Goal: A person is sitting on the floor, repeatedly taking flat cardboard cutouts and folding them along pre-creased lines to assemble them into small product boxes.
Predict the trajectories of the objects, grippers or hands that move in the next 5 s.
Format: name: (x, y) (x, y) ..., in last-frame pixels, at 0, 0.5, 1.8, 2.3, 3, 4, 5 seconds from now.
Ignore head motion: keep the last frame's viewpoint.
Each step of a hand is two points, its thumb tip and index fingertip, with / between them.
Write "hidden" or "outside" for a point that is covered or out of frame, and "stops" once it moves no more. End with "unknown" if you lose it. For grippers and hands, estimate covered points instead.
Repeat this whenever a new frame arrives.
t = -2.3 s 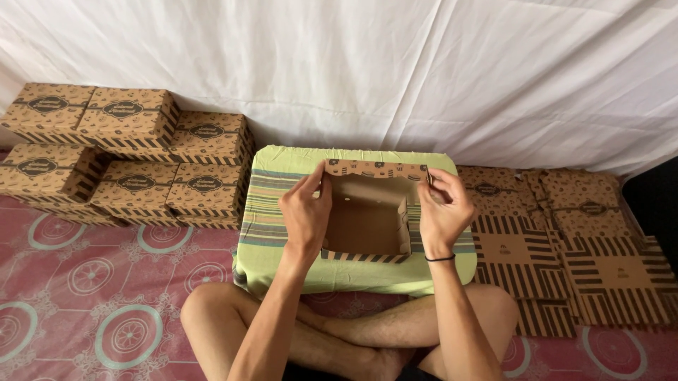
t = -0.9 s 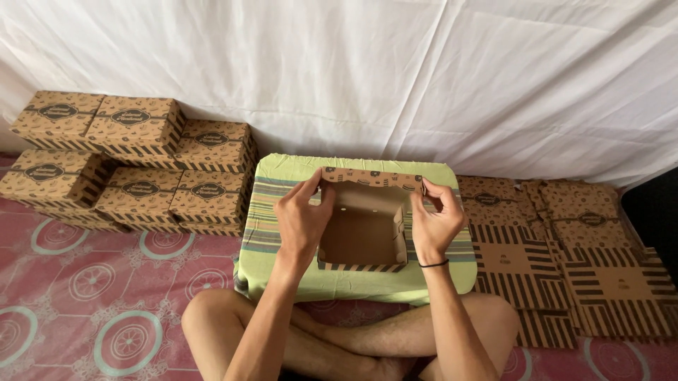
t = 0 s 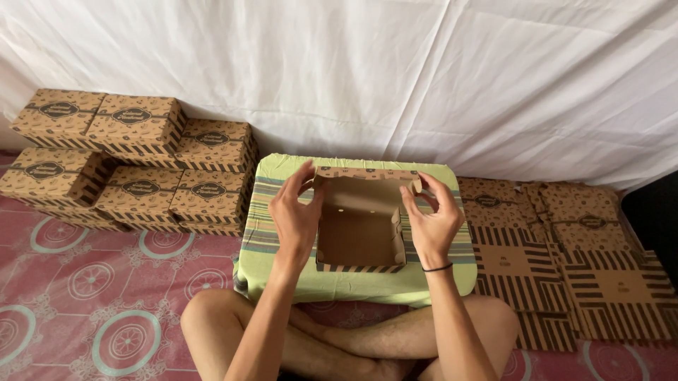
left hand: (323, 181)/(311, 163) (416, 205)/(400, 189) (393, 198)/(400, 194) (394, 200)/(396, 199) (400, 194)/(398, 201) (323, 182)/(322, 164) (325, 192)/(321, 176)
right hand: (407, 192)/(421, 174) (409, 197)/(413, 178) (405, 194)/(417, 171) (404, 198)/(417, 181) (407, 197)/(406, 194) (423, 185)/(431, 173) (417, 185)/(441, 156)

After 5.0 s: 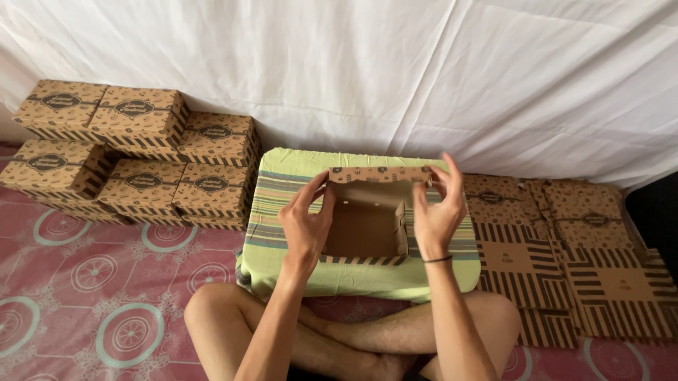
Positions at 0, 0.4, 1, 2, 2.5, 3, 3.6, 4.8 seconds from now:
left hand: (330, 189)/(327, 173) (336, 191)/(330, 179) (331, 187)/(326, 169) (336, 186)/(326, 177) (340, 193)/(324, 185) (341, 189)/(322, 180) (342, 188)/(324, 179) (342, 190)/(337, 184)
right hand: (423, 183)/(448, 154) (355, 205)/(347, 193) (349, 186)/(348, 182) (348, 194)/(342, 187) (341, 194)/(342, 189) stops

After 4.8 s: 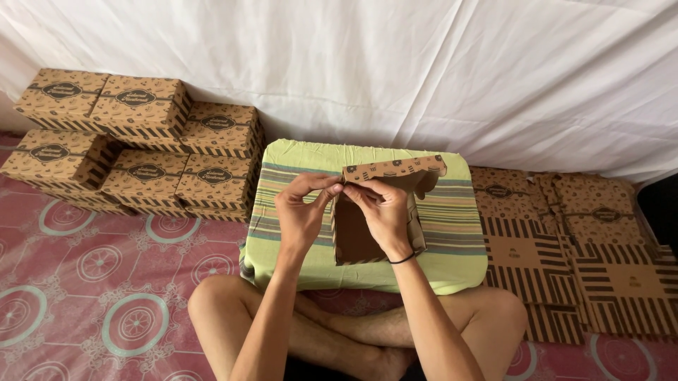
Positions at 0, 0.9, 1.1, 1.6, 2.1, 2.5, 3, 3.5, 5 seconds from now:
printed brown cardboard box: (381, 211) (378, 209) (379, 209) (375, 211) (374, 212) (369, 210) (368, 210) (369, 211) (369, 222)
left hand: (344, 185)/(339, 178) (333, 180)/(334, 176) (331, 179)/(334, 175) (327, 169)/(328, 163) (328, 170)/(327, 162) (327, 165)/(327, 155) (322, 173)/(322, 157) (323, 198)/(324, 191) (353, 187)/(352, 189)
right hand: (343, 188)/(345, 184) (399, 187)/(394, 180) (422, 171)/(460, 153) (426, 179)/(434, 165) (429, 182)/(435, 171) (430, 183)/(431, 176) (422, 182)/(431, 165) (411, 201)/(412, 213) (409, 195)/(403, 188)

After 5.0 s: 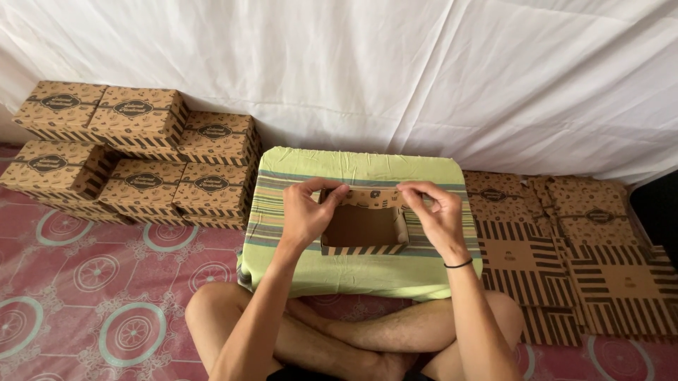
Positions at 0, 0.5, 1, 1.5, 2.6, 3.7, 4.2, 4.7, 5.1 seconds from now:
left hand: (348, 187)/(348, 189) (359, 187)/(356, 185) (318, 218)/(338, 192) (335, 275)/(332, 211) (328, 259)/(333, 239) (321, 251)/(312, 232) (335, 251)/(322, 238) (340, 250)/(332, 239) (333, 251)/(316, 235)
right hand: (402, 193)/(397, 187) (394, 206)/(400, 171) (412, 215)/(403, 190) (413, 258)/(400, 233) (403, 267)/(398, 246) (407, 260)/(406, 234) (410, 259)/(409, 235) (415, 255)/(414, 232) (409, 258)/(406, 236)

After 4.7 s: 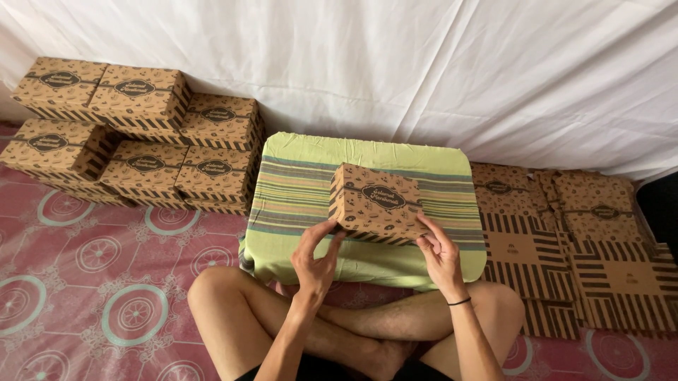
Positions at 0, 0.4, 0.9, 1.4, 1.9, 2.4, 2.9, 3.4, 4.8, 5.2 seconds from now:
left hand: (344, 231)/(335, 219) (336, 232)/(319, 215) (334, 230)/(341, 220) (374, 230)/(381, 212) (373, 223)/(378, 224) (349, 225)/(352, 224) (335, 200)/(331, 195) (334, 186)/(335, 189) (374, 163)/(371, 167) (354, 167)/(334, 156)
right hand: (418, 239)/(418, 216) (412, 242)/(409, 219) (410, 241)/(407, 218) (379, 235)/(375, 220) (381, 227)/(378, 223) (395, 236)/(393, 224) (407, 204)/(415, 195) (414, 191)/(414, 196) (378, 162)/(379, 161) (419, 171)/(423, 162)

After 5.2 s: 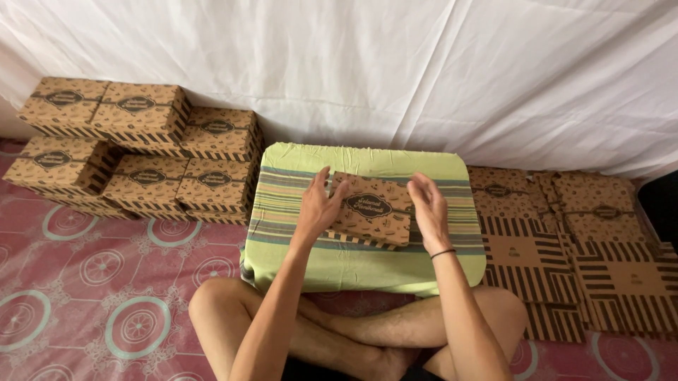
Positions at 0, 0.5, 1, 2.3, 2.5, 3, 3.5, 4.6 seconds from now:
printed brown cardboard box: (369, 211) (365, 223) (366, 224) (109, 168) (105, 163) (113, 171) stops
left hand: (346, 180)/(328, 169) (323, 198)/(317, 197) (330, 223)/(310, 214) (157, 191)/(104, 212) (152, 190)/(113, 198) (205, 189)/(191, 180) (349, 248)/(344, 218) (364, 246)/(360, 218)
right hand: (410, 182)/(415, 172) (412, 213)/(419, 208) (410, 222)/(414, 210) (398, 261)/(398, 247) (395, 260)/(392, 250) (383, 250)/(377, 239) (436, 226)/(428, 221) (518, 286)/(510, 280)

